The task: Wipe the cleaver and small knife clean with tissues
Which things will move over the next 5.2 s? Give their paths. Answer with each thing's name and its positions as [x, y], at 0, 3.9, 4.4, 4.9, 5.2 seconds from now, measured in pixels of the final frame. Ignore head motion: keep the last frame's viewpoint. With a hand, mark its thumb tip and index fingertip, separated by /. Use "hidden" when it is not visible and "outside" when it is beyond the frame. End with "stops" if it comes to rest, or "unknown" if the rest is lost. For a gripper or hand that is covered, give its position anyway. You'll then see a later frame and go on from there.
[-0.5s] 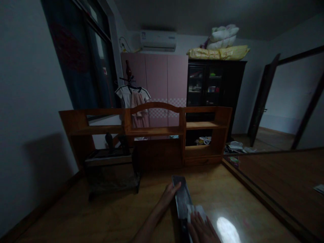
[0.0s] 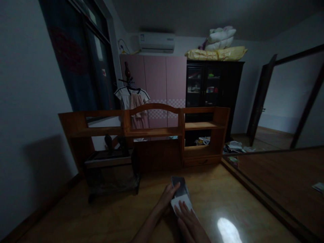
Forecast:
white tissue: [181, 203] [188, 210] stops
left hand: [180, 182]/[183, 186] [184, 194]/[183, 186] [183, 194]/[182, 186] [184, 193]/[184, 186] [174, 176]/[184, 182]

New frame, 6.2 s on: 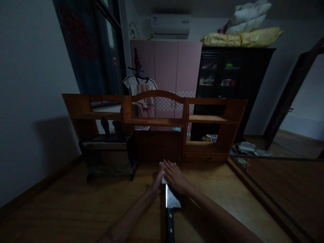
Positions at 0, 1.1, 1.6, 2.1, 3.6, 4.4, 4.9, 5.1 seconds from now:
white tissue: [168, 171] [172, 172] [175, 179] [170, 184] [176, 186] [172, 195] [178, 191] [174, 191]
right hand: [165, 175]/[161, 164] [169, 177]/[168, 165] [173, 184]/[173, 170] [165, 192]/[164, 175] [176, 189]/[177, 176] [169, 204]/[161, 195] [176, 190]/[171, 184] [170, 200]/[163, 191]

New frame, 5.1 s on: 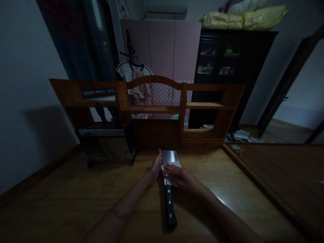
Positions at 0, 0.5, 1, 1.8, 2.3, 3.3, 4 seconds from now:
white tissue: [172, 172] [175, 171] [172, 176] [171, 173] [169, 177] [177, 179] [174, 176]
left hand: [162, 151]/[173, 155] [162, 151]/[174, 156] [163, 149]/[173, 159] [170, 158]/[172, 159] [170, 157]/[170, 159] stops
right hand: [169, 178]/[162, 171] [174, 172]/[170, 170] [170, 176]/[166, 175] [171, 175]/[166, 164] [171, 183]/[165, 178] [178, 182]/[173, 182] [176, 184]/[170, 182]

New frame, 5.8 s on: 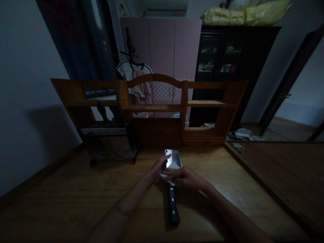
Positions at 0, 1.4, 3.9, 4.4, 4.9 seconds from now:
white tissue: [170, 177] [171, 176] [174, 174] [173, 167] [169, 168]
right hand: [172, 183]/[164, 179] [172, 180]/[165, 172] [187, 180]/[170, 173] [173, 172]/[169, 159] [171, 176]/[163, 165]

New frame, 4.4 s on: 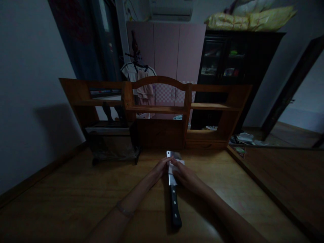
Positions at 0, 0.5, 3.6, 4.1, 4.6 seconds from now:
white tissue: [175, 169] [172, 170] [168, 177] [169, 176] [173, 173]
right hand: [175, 174]/[171, 161] [173, 178]/[165, 167] [173, 182]/[165, 173] [175, 184]/[168, 176] [178, 182]/[172, 169]

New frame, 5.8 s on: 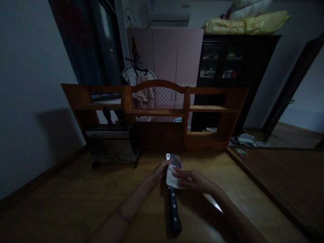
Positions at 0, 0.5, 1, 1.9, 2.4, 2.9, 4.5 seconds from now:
white tissue: [174, 178] [166, 178] stops
right hand: [180, 184]/[173, 174] [170, 185]/[163, 171] [170, 184]/[164, 173] [169, 186]/[163, 172] [168, 189]/[163, 175] stops

